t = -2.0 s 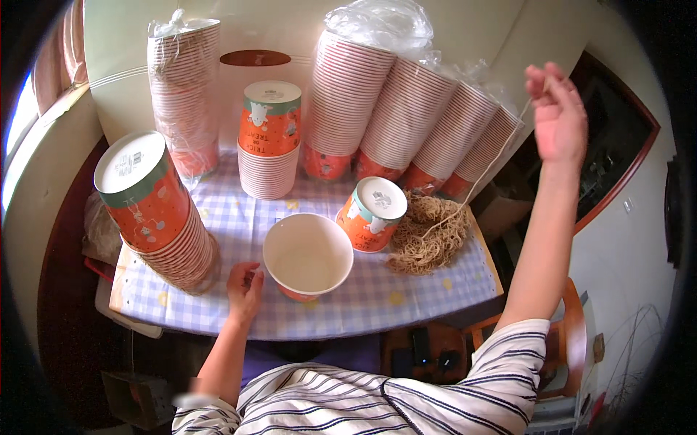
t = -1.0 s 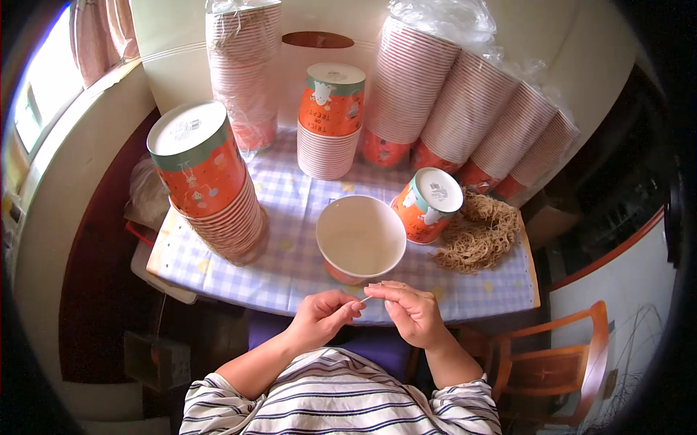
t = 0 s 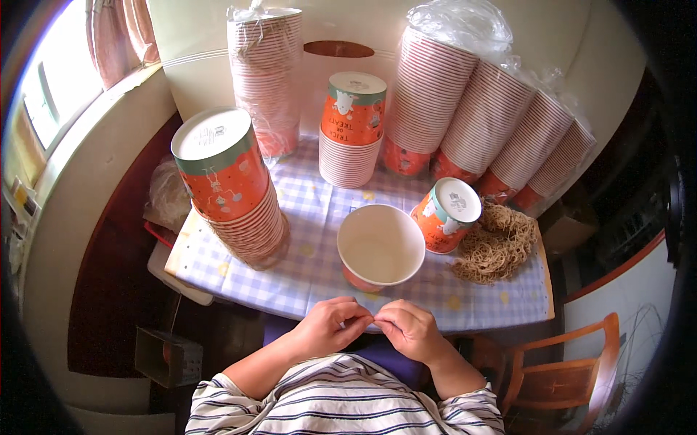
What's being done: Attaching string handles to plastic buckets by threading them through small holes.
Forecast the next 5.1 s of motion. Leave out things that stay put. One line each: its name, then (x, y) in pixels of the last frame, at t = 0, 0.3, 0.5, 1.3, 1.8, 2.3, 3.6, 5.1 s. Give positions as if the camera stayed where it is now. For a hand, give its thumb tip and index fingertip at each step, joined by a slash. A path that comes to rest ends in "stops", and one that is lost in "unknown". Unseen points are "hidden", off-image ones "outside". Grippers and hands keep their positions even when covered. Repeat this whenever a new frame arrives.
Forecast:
orange bucket with white interior: (380, 248) (380, 248) (380, 248) (380, 248) (380, 248) (375, 253) (385, 264) (377, 237)
piece of twine string: (374, 319) (377, 318) (376, 319) (368, 281) (366, 216) (363, 214) (358, 254) (342, 277)
left hand: (367, 324)/(368, 320) (370, 324)/(371, 320) (369, 324)/(370, 321) (355, 285)/(362, 278) (345, 208)/(349, 205) (352, 211)/(356, 211) (328, 242)/(332, 245) (337, 294)/(339, 288)
right hand: (378, 321)/(382, 315) (380, 323)/(383, 316) (378, 324)/(382, 316) (377, 281)/(377, 276) (371, 213)/(372, 217) (368, 213)/(371, 214) (386, 270)/(386, 257) (342, 290)/(346, 285)

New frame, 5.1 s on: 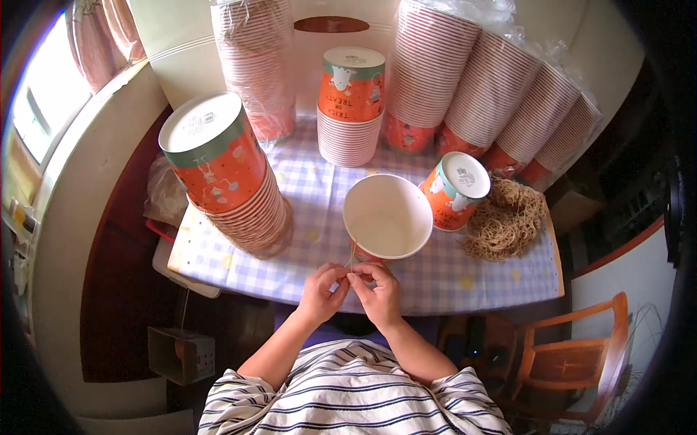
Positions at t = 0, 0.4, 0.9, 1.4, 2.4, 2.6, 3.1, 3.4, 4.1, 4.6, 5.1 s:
orange bucket with white interior: (387, 219) (387, 219) (390, 220) (392, 220) (391, 220) (390, 220) (385, 215) (374, 212) stops
left hand: (346, 279)/(348, 273) (347, 277)/(349, 272) (348, 271)/(350, 273) (349, 272)/(351, 273) (344, 268)/(351, 254) (338, 265)/(339, 258) (343, 266)/(344, 266) (343, 265)/(344, 270) (347, 264)/(345, 268) (349, 266)/(342, 263) (347, 271)/(345, 264)

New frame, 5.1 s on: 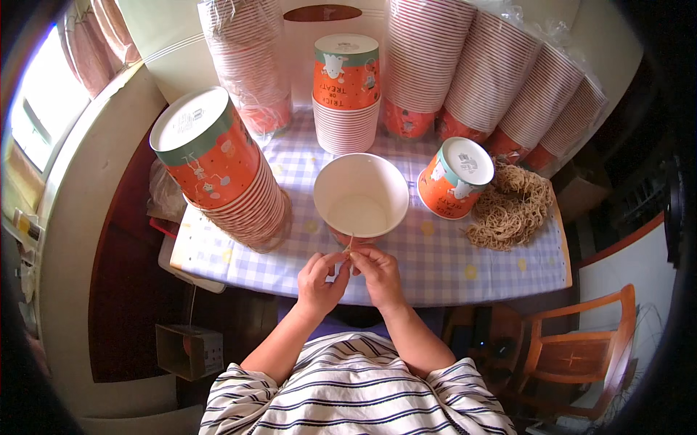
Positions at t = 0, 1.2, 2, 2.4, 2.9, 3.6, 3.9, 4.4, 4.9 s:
left hand: (346, 263)/(343, 256) (333, 253)/(333, 253) (344, 256)/(342, 246) (342, 257)/(341, 249) (336, 258)/(333, 251) (333, 254)/(334, 253) (335, 252)/(335, 253) (340, 259)/(338, 248) (341, 262)/(340, 254)

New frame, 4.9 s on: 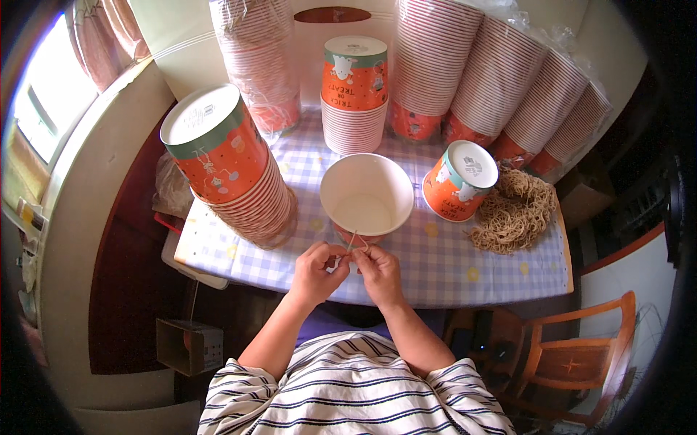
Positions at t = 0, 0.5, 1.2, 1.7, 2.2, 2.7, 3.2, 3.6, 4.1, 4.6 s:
left hand: (345, 261)/(344, 253) (342, 255)/(344, 256) (343, 255)/(345, 259) (346, 261)/(346, 262) (346, 269)/(347, 270) (345, 270)/(346, 271) (348, 291)/(348, 288) (352, 291)/(349, 288) (351, 286)/(350, 282) (354, 239)/(363, 218)
right hand: (355, 252)/(352, 256) (360, 245)/(355, 251) (354, 250)/(353, 252) (356, 247)/(354, 250) (349, 263)/(346, 262) (349, 258)/(348, 259) (356, 243)/(354, 244) (358, 236)/(354, 238) (356, 234)/(353, 237) (358, 242)/(355, 240)

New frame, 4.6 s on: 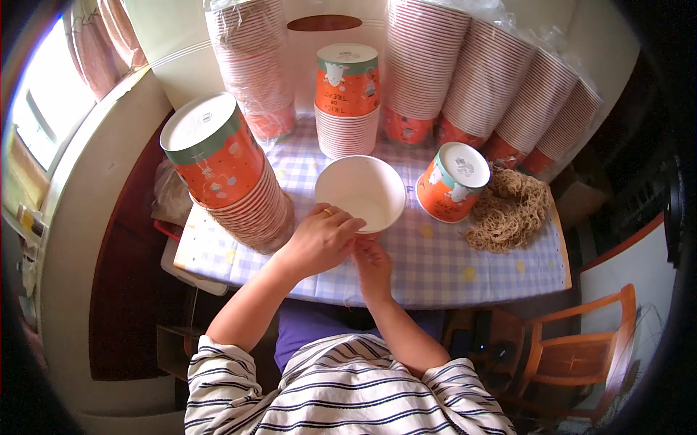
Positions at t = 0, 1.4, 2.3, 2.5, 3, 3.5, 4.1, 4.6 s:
piece of twine string: (356, 239) (355, 238) (355, 256) (360, 246) (377, 288) (366, 285) (350, 292) (354, 295)
left hand: (350, 240)/(358, 220) (351, 239)/(359, 226) (355, 239)/(362, 221) (343, 249)/(343, 232) (350, 313)/(356, 325) (337, 294)/(342, 310) (343, 281)/(355, 294) (348, 291)/(354, 298)
right hand: (354, 244)/(351, 243) (353, 242)/(349, 241) (356, 246)/(353, 245) (360, 263)/(354, 263) (404, 236)/(394, 243) (399, 249)/(405, 233) (357, 295)/(354, 285) (359, 294)/(358, 288)

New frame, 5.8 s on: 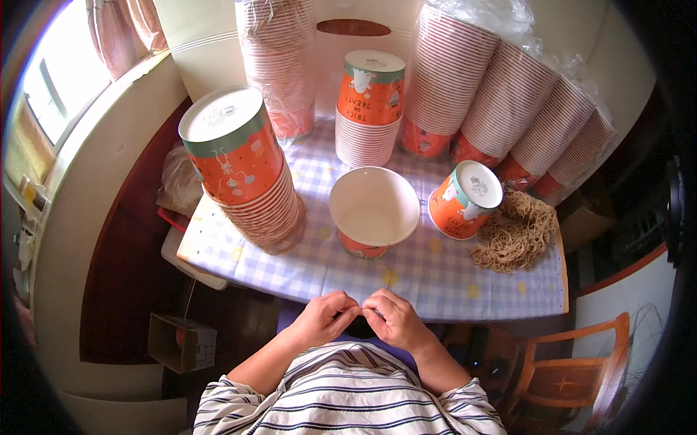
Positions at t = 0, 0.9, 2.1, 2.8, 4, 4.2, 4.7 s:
orange bucket with white interior: (374, 211) (374, 211) (374, 211) (399, 237) (401, 233) (399, 229) (381, 232)
piece of twine string: (360, 308) (388, 288) (361, 223) (353, 224) (361, 238) (357, 257) (369, 265)
left hand: (357, 311)/(355, 309) (358, 215)/(352, 203) (344, 230)/(347, 226) (347, 231)/(347, 223) (343, 233)/(345, 236) (336, 259)/(341, 258) (333, 285)/(335, 287)
right hand: (364, 311)/(367, 306) (389, 296)/(392, 292) (367, 222)/(368, 221) (365, 223)/(362, 219) (364, 234)/(367, 223) (374, 279)/(371, 260) (392, 270)/(385, 257)

